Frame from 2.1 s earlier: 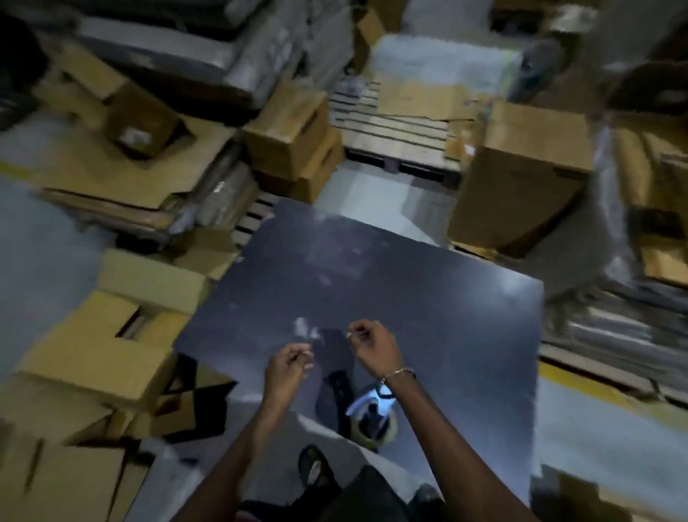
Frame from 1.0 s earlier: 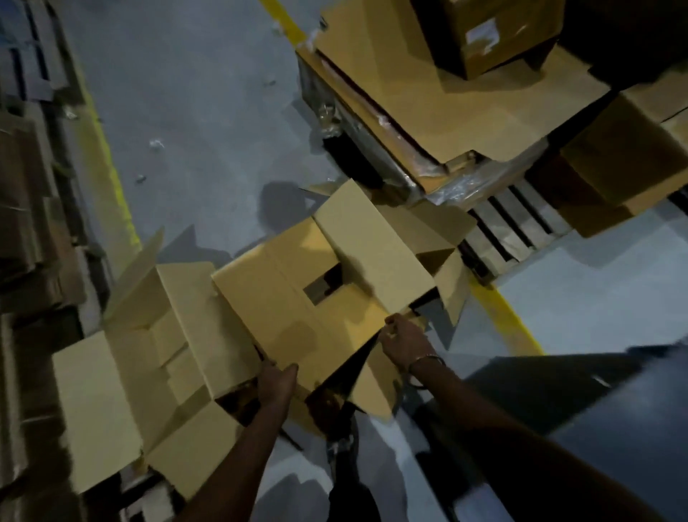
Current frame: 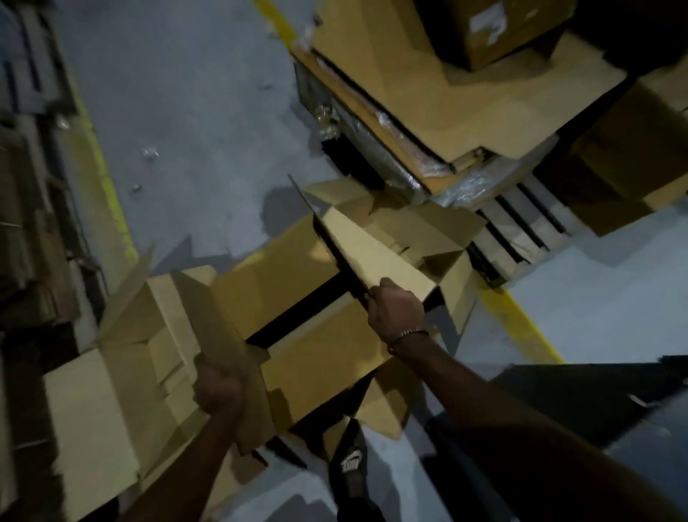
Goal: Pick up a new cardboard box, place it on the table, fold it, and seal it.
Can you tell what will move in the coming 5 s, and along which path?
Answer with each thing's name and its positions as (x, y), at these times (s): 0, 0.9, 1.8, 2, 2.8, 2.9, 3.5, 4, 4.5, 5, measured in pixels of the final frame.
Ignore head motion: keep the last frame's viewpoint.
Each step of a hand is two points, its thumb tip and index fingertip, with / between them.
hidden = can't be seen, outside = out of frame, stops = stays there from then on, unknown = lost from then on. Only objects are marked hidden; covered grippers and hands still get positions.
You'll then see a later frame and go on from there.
brown cardboard box: (303, 317) hidden hidden hidden outside outside outside outside hidden outside

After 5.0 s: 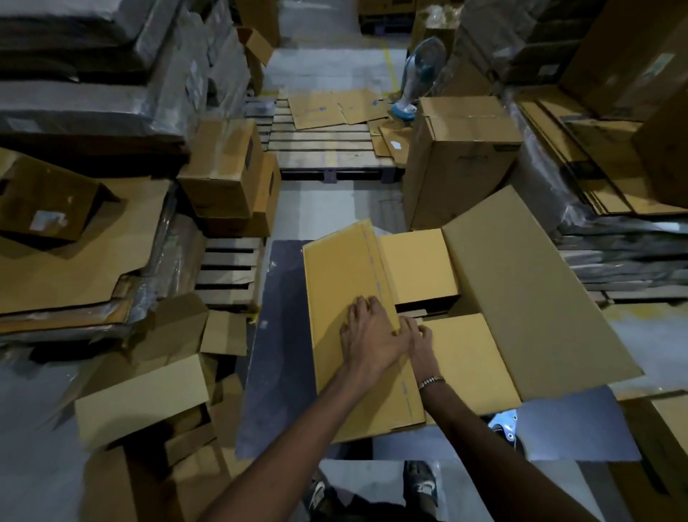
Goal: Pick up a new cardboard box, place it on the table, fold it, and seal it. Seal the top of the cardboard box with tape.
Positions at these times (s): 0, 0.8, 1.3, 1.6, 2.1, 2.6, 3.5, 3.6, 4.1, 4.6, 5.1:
brown cardboard box: (398, 321) (394, 330) (392, 320) (388, 311) (387, 303) (377, 302) (357, 337) (361, 342) stops
blue tape dispenser: (504, 428) (504, 428) (504, 428) (504, 428) (511, 428) (512, 422) (414, 318) (415, 310) (398, 287) (345, 277) (316, 287)
left hand: (406, 320)/(370, 300) (387, 348)/(368, 320) (398, 373)/(385, 340) (400, 369)/(387, 335) (401, 357)/(385, 327) (399, 359)/(381, 330) (357, 310)/(366, 312) (355, 297)/(369, 312) (346, 300)/(354, 291) (293, 268)/(277, 256) (265, 269)/(251, 257)
right hand: (389, 339)/(389, 321) (533, 288)/(553, 300) (417, 374)/(435, 352) (420, 361)/(435, 337) (479, 429)/(488, 451) (482, 431)/(491, 447) (422, 318)/(421, 323) (422, 310)/(425, 318) (407, 286)/(406, 295) (364, 276)/(373, 290) (323, 281)/(351, 299)

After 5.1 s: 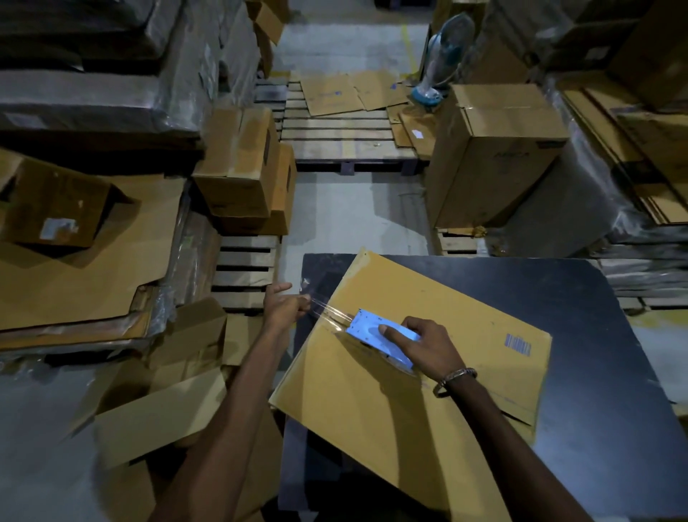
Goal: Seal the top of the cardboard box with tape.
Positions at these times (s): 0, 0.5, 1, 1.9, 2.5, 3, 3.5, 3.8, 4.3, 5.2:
brown cardboard box: (414, 377) (417, 371) (421, 376) (415, 378) (413, 374) (418, 372) (435, 380) (440, 384) (438, 387) (421, 380)
blue tape dispenser: (382, 340) (380, 338) (382, 342) (468, 390) (556, 429) (578, 445) (569, 450) (574, 457) (614, 421) (613, 427)
left hand: (307, 301)/(290, 286) (325, 305)/(299, 305) (326, 303)/(325, 308) (406, 355)/(400, 325) (508, 429)/(488, 376) (528, 450)/(493, 390) (538, 456)/(507, 394) (532, 450)/(509, 397) (538, 449)/(508, 397) (513, 436)/(512, 419)
right hand: (384, 326)/(415, 346) (379, 324)/(413, 342) (382, 330)/(415, 351) (463, 375)/(503, 395) (550, 414)/(600, 438) (586, 436)/(625, 460) (581, 445)/(613, 470) (577, 437)/(594, 458) (611, 431)/(619, 436) (561, 401)/(521, 392)

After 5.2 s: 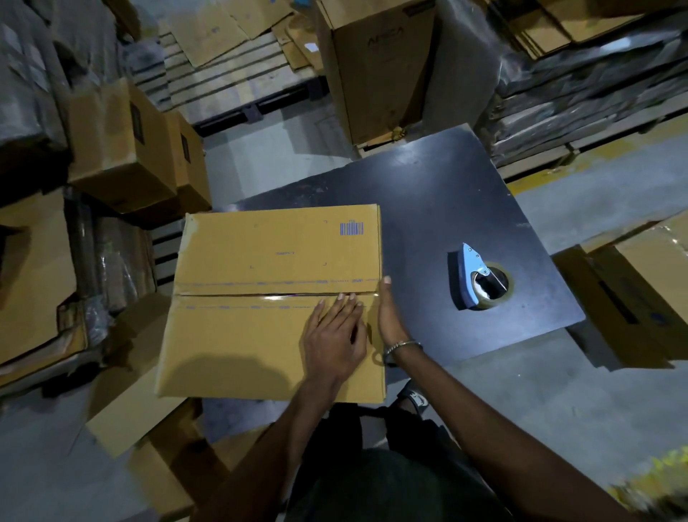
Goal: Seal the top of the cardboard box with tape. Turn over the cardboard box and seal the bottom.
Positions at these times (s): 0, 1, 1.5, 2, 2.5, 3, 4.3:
brown cardboard box: (275, 301) (242, 304) (239, 301) (246, 280) (278, 268) (309, 302) (281, 285)
blue tape dispenser: (482, 279) (482, 279) (482, 279) (482, 279) (481, 276) (449, 238) (375, 230)
left hand: (356, 319)/(358, 306) (269, 314)/(255, 281) (171, 286)/(188, 301) (232, 292)/(216, 265) (334, 195)/(301, 181) (331, 221)/(291, 211) (348, 213)/(361, 210)
right hand: (382, 276)/(378, 279) (332, 300)/(342, 272) (324, 292)/(341, 265) (381, 244)/(391, 238) (455, 294)/(480, 287) (453, 250)/(452, 245) (390, 223)/(402, 238)

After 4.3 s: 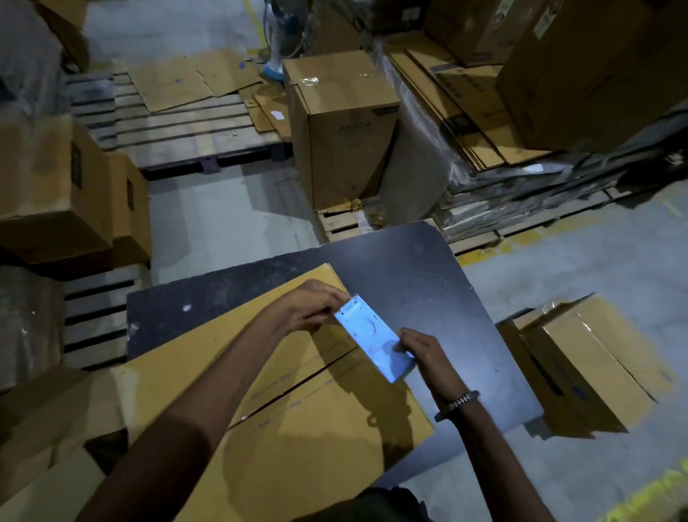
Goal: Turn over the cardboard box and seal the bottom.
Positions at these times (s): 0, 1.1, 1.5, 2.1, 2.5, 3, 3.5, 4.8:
brown cardboard box: (274, 407) (279, 393) (280, 392) (270, 400) (272, 399) (270, 401) (272, 404) (280, 419)
blue tape dispenser: (374, 339) (350, 291) (349, 289) (380, 327) (368, 326) (374, 333) (414, 394) (447, 448)
left hand: (340, 313)/(353, 311) (331, 259)/(296, 272) (316, 247)/(316, 261) (329, 259)/(323, 266) (337, 262)/(330, 257) (354, 272)/(343, 256) (361, 272)/(346, 255) (406, 323)/(376, 300)
right hand: (396, 341)/(405, 355) (359, 274)/(364, 295) (361, 272)/(364, 296) (384, 310)/(397, 342) (374, 310)/(389, 326) (380, 319)/(392, 342) (419, 377)/(431, 400) (453, 431)/(458, 459)

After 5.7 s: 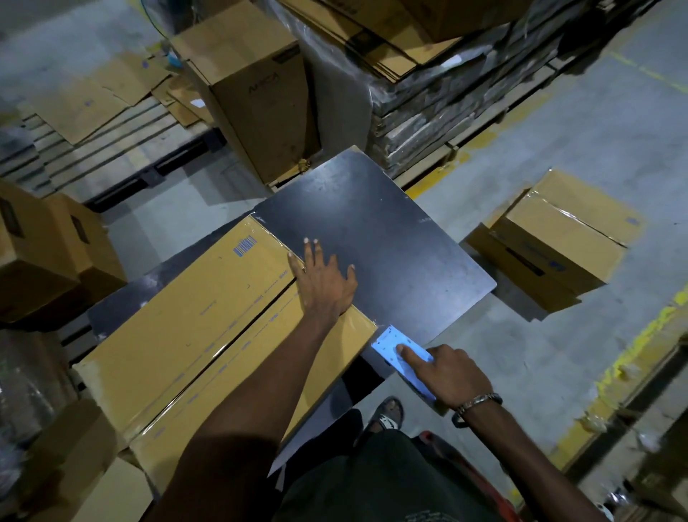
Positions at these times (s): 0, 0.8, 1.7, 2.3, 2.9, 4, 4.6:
blue tape dispenser: (406, 361) (419, 360) (414, 310) (414, 310) (414, 310) hidden hidden
left hand: (351, 266)/(329, 258) (351, 265)/(329, 257) (320, 311)/(305, 291) (310, 309)/(308, 295) (275, 298)/(270, 286) (257, 296)/(252, 277) (259, 299)/(249, 276)
right hand: (401, 345)/(426, 377) (420, 346)/(443, 380) (342, 315)/(341, 294) (334, 267)/(330, 269) (288, 242)/(297, 248) (230, 214)/(246, 215) (256, 240)/(265, 222)

